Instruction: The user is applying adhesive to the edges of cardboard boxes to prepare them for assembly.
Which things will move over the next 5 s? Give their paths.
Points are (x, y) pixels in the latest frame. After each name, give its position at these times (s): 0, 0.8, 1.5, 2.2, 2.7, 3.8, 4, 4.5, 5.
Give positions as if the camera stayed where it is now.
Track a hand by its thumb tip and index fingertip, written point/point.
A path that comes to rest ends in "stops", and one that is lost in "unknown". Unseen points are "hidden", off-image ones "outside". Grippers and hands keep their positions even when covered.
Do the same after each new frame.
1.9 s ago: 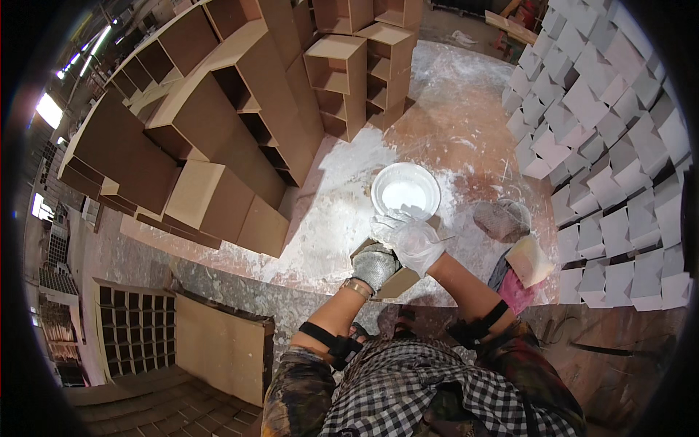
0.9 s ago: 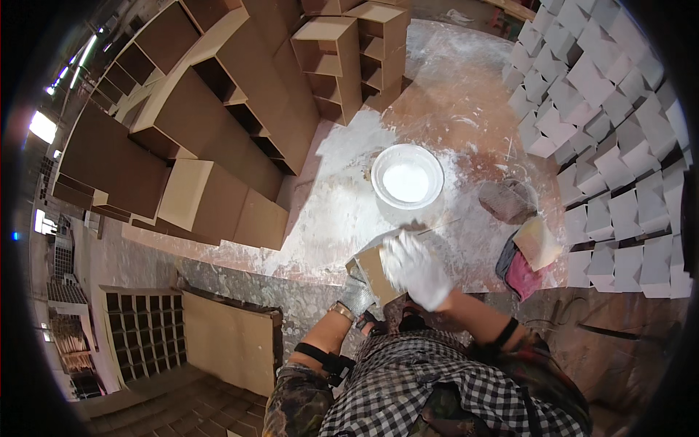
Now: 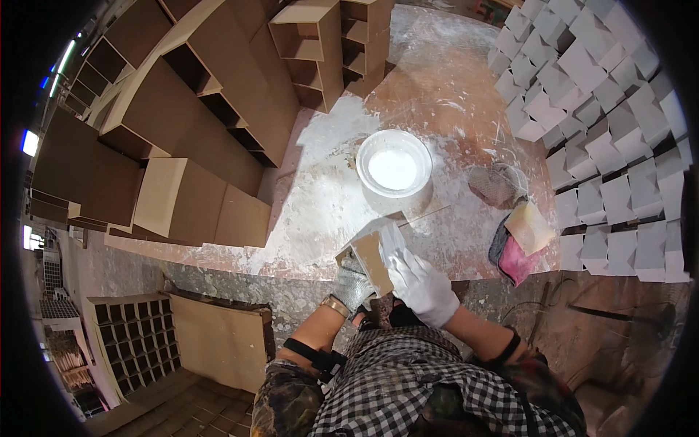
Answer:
small open brown box with white coating: (371, 260) (382, 255) (377, 252) (379, 265) (377, 254) (377, 247) (381, 251) (366, 236) (368, 233)
small paste-soaked applicator pad: hidden (407, 220) (396, 273) (405, 247) (411, 226) (400, 275) hidden hidden hidden
left hand: (376, 260)/(374, 244) (385, 261)/(381, 244) (372, 263)/(375, 258) (368, 242)/(382, 233) (379, 261)/(381, 246) (380, 260)/(379, 245) (382, 259)/(381, 245) (367, 244)/(368, 227) (379, 252)/(372, 238)
right hand: (400, 283)/(396, 268) (406, 244)/(398, 224) (381, 294)/(373, 286) (367, 245)/(354, 232) (408, 264)/(396, 247) (389, 306)/(373, 290) (423, 305)/(407, 292) (400, 241)/(388, 222) (401, 265)/(389, 245)

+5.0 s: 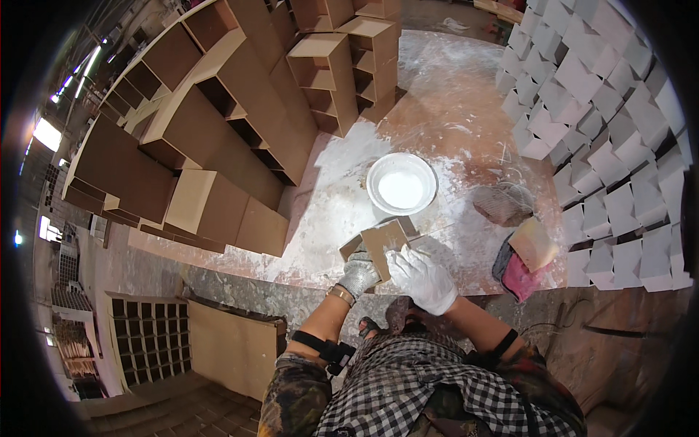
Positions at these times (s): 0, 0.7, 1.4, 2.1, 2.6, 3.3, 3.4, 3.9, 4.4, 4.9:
small open brown box with white coating: (379, 248) (389, 250) (382, 246) (385, 260) (386, 255) (390, 246) (395, 251) (397, 240) (387, 252) (383, 256)
small paste-soaked applicator pad: hidden (417, 208) (409, 259) (389, 212) hidden hidden hidden hidden (407, 236) hidden
left hand: (388, 266)/(383, 253) (392, 267)/(389, 254) (384, 272)/(381, 265) (381, 272)/(379, 264) (385, 266)/(384, 252) (397, 258)/(391, 239) (399, 258)/(392, 239) (399, 254)/(395, 236) (394, 264)/(395, 249) (392, 269)/(390, 256)
right hand: (405, 277)/(393, 258) (410, 232)/(406, 218) (393, 280)/(381, 264) (379, 245)/(365, 229) (378, 228)/(363, 216) (415, 241)/(403, 226) (393, 241)/(381, 227) (433, 306)/(419, 293) (412, 262)/(401, 246) (406, 252)/(391, 234)

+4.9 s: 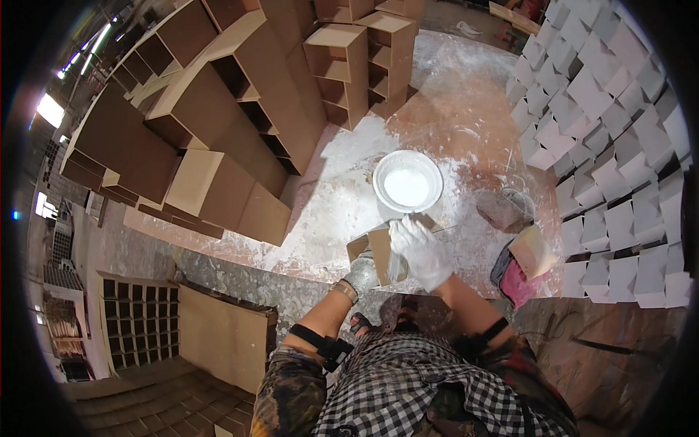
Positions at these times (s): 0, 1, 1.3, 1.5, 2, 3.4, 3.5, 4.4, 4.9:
small open brown box with white coating: (382, 252) (387, 262) (387, 253) (388, 262) (395, 266) (394, 245) (398, 249) (383, 250) (383, 257)
small paste-soaked applicator pad: hidden hidden (417, 268) (408, 214) (407, 212) (409, 263) (412, 263) (436, 259) (445, 257)
left hand: (390, 266)/(388, 253) (388, 275)/(389, 260) (391, 271)/(391, 258) (393, 268)/(392, 252) (386, 268)/(390, 260) (401, 261)/(401, 246) (401, 263)/(401, 244) (378, 258)/(383, 246) (379, 267)/(381, 256)
right hand: (406, 250)/(393, 231) (406, 251)/(397, 237) (399, 286)/(389, 271) (396, 249)/(384, 231) (384, 251)/(370, 237) (394, 291)/(382, 275) (409, 306)/(398, 296) (452, 263)/(447, 250) (474, 239)/(488, 220)

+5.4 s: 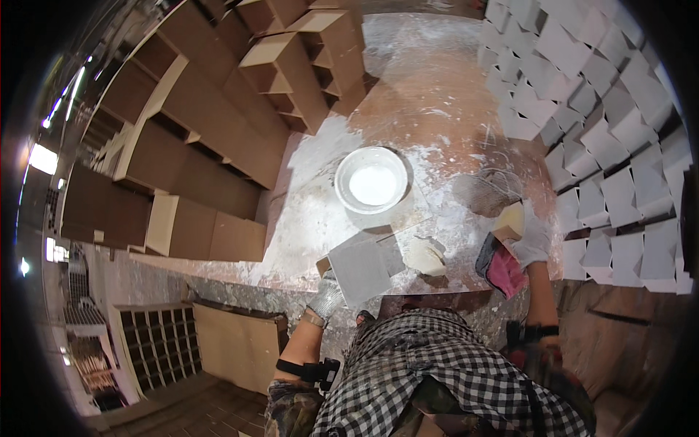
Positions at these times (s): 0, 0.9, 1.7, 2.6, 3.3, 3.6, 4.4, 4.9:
small open brown box with white coating: (360, 268) (364, 262) (365, 262) (371, 260) (371, 262) (373, 267) (370, 253) (373, 268)
large yellow sponge block: (510, 223) (382, 323) (378, 334) (387, 319) (375, 334) (380, 233) (362, 296) (383, 243)
left hand: (354, 283)/(356, 273) (362, 276)/(365, 263) (362, 280)/(365, 269) (365, 263)/(371, 255) (368, 270)/(372, 258) stops
right hand: (497, 231)/(520, 195) (396, 328)/(382, 307) (388, 320)/(373, 293) (401, 309)/(388, 279) (386, 326)/(369, 298) (381, 251)/(385, 218) (366, 306)/(360, 274) (386, 253)/(395, 220)

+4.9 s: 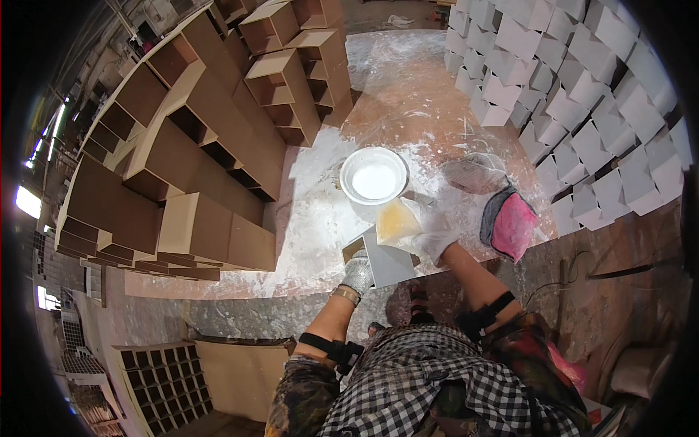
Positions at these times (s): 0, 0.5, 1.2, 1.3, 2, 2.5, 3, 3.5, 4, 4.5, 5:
small open brown box with white coating: (386, 259) (383, 252) (375, 263) (367, 252) (383, 262) (381, 252) (374, 261) (380, 255) (377, 245) (392, 258) (378, 258)
large yellow sponge block: (398, 223) (426, 294) (384, 233) (390, 267) (389, 235) (408, 305) (391, 242) (408, 297) (386, 263) (391, 211) (412, 240)
right hand: (400, 234)/(403, 203) (429, 299)/(423, 268) (390, 250)/(395, 214) (397, 274)/(397, 240) (397, 249)/(400, 211) (410, 298)/(398, 269) (395, 241)/(392, 222) (416, 281)/(401, 264) (389, 268)/(379, 242) (395, 218)/(390, 194) (421, 256)/(412, 222)

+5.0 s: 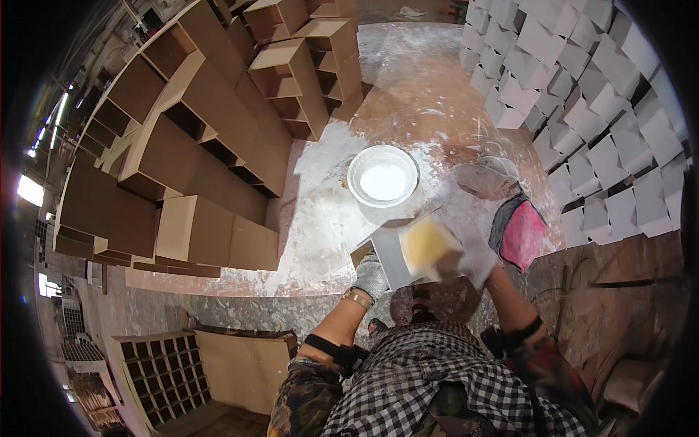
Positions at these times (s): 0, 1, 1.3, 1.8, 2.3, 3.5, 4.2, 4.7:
small open brown box with white coating: (390, 257) (396, 272) (390, 269) (393, 267) (397, 265) (383, 249) (394, 253) (396, 264)
large yellow sponge block: (428, 246) (415, 249) (408, 237) (427, 234) (412, 333) (385, 287) (403, 293) (448, 234)
left hand: (397, 265)/(396, 258) (388, 255)/(393, 247) (383, 264)/(386, 254) (383, 263)/(389, 260) (384, 263)/(390, 256) (381, 259)/(388, 250) (392, 272)/(389, 260) (393, 270)/(391, 257)
right hand: (436, 263)/(429, 227) (424, 258)/(424, 227) (413, 252)/(412, 218) (426, 250)/(424, 220) (423, 323)/(411, 305) (405, 295)/(397, 265) (405, 300)/(404, 275) (450, 255)/(462, 216)

